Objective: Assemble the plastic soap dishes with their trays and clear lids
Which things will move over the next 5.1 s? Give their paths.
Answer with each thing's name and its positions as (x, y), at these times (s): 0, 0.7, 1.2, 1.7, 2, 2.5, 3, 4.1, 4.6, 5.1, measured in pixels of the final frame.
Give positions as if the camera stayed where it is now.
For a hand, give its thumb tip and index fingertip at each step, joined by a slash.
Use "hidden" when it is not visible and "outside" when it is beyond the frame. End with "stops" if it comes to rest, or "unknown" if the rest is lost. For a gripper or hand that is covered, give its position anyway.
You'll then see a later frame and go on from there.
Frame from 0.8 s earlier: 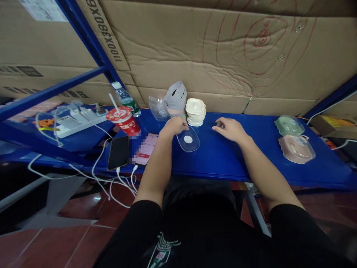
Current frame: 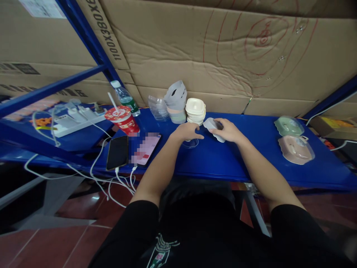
gray slotted soap dish: (215, 129) (217, 124) (226, 118) (233, 119) (232, 120) (251, 120) stops
green slotted soap dish: (289, 127) (289, 127) (289, 127) (289, 127) (289, 127) (289, 127) (289, 127) (289, 127) (289, 127) (274, 126)
cream plastic tray: hidden (213, 124) (214, 120) (217, 128) (216, 126) (213, 119) (215, 117) (238, 121) (234, 123) (233, 121)
clear plastic lid: (190, 142) (190, 142) (190, 142) (190, 142) (190, 142) (192, 141) (214, 137) (213, 134) (212, 122) (212, 121)
clear plastic lid: (289, 126) (289, 126) (289, 126) (289, 126) (289, 126) (289, 126) (289, 126) (289, 126) (289, 126) (275, 125)
left hand: (203, 138)/(198, 132) (212, 138)/(211, 132) (212, 131)/(210, 131) (214, 139)/(216, 137) (214, 142)/(216, 136) (210, 137)/(203, 134) (209, 144)/(211, 145) (202, 143)/(209, 139) (210, 130)/(214, 126) (219, 143)/(219, 137)
right hand: (209, 131)/(213, 121) (215, 116)/(213, 117) (233, 108)/(219, 113) (237, 119)/(239, 115) (236, 116)/(238, 112) (219, 128)/(218, 121) (210, 131)/(210, 128) (232, 129)/(239, 130) (232, 127)/(234, 122) unknown

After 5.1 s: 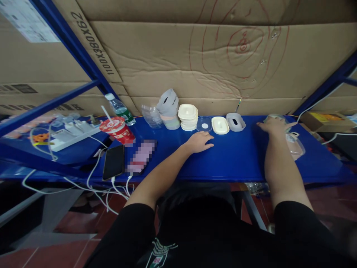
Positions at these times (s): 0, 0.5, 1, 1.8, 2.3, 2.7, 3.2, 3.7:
green slotted soap dish: (265, 124) (253, 123) (239, 118) (200, 104) (207, 109) (207, 110) (210, 112) (230, 101)
cream plastic tray: hidden hidden hidden (198, 103) (205, 108) (206, 109) (207, 112) (213, 107)
clear plastic lid: (265, 123) (254, 122) (240, 123) (211, 123) hidden hidden hidden hidden
left hand: (213, 144)/(213, 138) (211, 144)/(211, 138) (217, 142)/(215, 126) (204, 122)/(201, 122) (207, 125)/(205, 124) (206, 126)/(204, 125) (207, 129)/(205, 129) (213, 124)/(211, 124)

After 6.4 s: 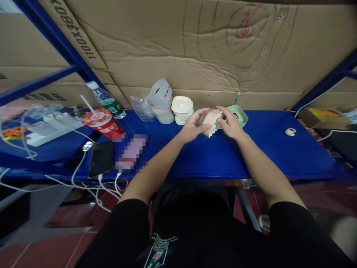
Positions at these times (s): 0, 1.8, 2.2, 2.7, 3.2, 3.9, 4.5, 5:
pink slotted soap dish: (211, 121) (216, 108) (208, 117) (196, 112) (204, 118) (199, 110) (235, 111) (233, 109)
cream plastic tray: (215, 124) (223, 107) (215, 116) (222, 104) (221, 117) (216, 116) stops
clear plastic lid: (204, 119) (198, 117) (195, 115) stops
left hand: (209, 128)/(209, 110) (207, 123)/(206, 117) (218, 133)/(211, 114) (214, 127)/(191, 100) (218, 134)/(195, 103) unknown
right hand: (216, 120)/(214, 108) (231, 102)/(222, 104) (218, 112)/(218, 117) (228, 110)/(226, 111) (228, 119)/(229, 113) (208, 127)/(207, 119) (231, 123)/(236, 122) (229, 120)/(231, 113)

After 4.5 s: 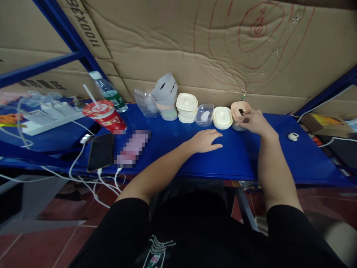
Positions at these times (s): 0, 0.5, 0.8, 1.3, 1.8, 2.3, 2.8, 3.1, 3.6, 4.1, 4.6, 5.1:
pink slotted soap dish: (240, 112) (239, 110) (241, 110) (241, 110) (241, 110) (239, 110) (226, 115) (219, 124) (214, 140) (210, 142) stops
cream plastic tray: (223, 117) (223, 117) (221, 116) (220, 117) (220, 129) (213, 142) (210, 144) (210, 144) (210, 144) hidden hidden hidden
clear plastic lid: (205, 115) (205, 115) (205, 115) (205, 115) (205, 115) (205, 115) (205, 115) (205, 115) (205, 115) (205, 112) (207, 112) (223, 112)
left hand: (222, 146)/(223, 136) (216, 142)/(212, 131) (216, 141)/(210, 129) (214, 139)/(208, 128) (217, 141)/(222, 115) (217, 155)/(216, 132) (221, 137)/(221, 110) (216, 138)/(218, 110) (213, 155)/(208, 130) (215, 133)/(210, 119) (209, 125)/(208, 121) (211, 115)/(209, 104)
right hand: (236, 124)/(240, 124) (234, 121)/(236, 114) (220, 126)/(219, 124) (222, 123)/(223, 123) (226, 114)/(227, 121) (235, 118)/(237, 118) unknown

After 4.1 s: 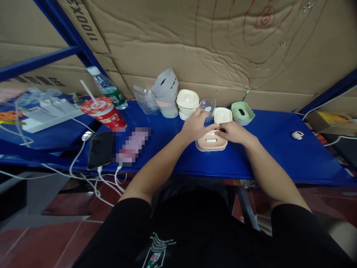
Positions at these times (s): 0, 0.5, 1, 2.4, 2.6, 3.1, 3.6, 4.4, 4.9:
pink slotted soap dish: (211, 140) (210, 139) (211, 139) (217, 138) (230, 141) (250, 136) (267, 138) (273, 115) (275, 117)
clear plastic lid: (207, 109) (209, 110) (226, 110) (218, 135) (231, 139) (252, 135) (268, 135) (274, 113) (276, 115)
left hand: (217, 131)/(211, 117) (211, 123)/(210, 119) (213, 112)/(211, 101) (218, 133)/(210, 131) (224, 133)/(224, 130) (215, 129)/(215, 127) (219, 134)/(217, 127) stops
right hand: (216, 133)/(216, 134) (216, 133)/(215, 133) (230, 108)/(233, 106) (218, 123)/(224, 123) (215, 124)/(218, 125) (217, 117)/(216, 121) (246, 138)/(250, 135) (267, 111)/(268, 109) (221, 127)/(221, 123)

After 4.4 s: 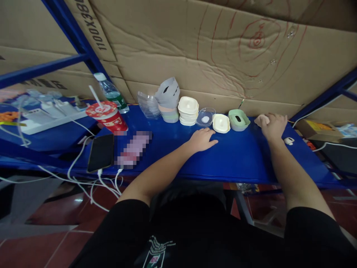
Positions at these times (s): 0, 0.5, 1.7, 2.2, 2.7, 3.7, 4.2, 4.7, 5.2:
green slotted soap dish: (239, 120) (239, 120) (236, 117) (241, 111) (237, 116) (216, 144) (216, 144) (213, 143) (211, 143)
cream plastic tray: (221, 123) (220, 122) (219, 141) (214, 146) (214, 146) hidden hidden hidden hidden
left hand: (217, 141)/(214, 133) (215, 139)/(213, 131) (217, 154)/(220, 129) (221, 145)/(219, 128) (220, 144)/(218, 129) (219, 155)/(214, 134) (221, 150)/(215, 131) (209, 128)/(207, 124) (209, 124)/(208, 124)
right hand: (260, 118)/(261, 116) (219, 132)/(219, 128) (233, 122)/(234, 121) (240, 120)/(239, 120) (233, 123)/(235, 125) (219, 136)/(224, 139) (219, 137)/(222, 139) (218, 137)/(220, 138) (218, 135)/(219, 133)

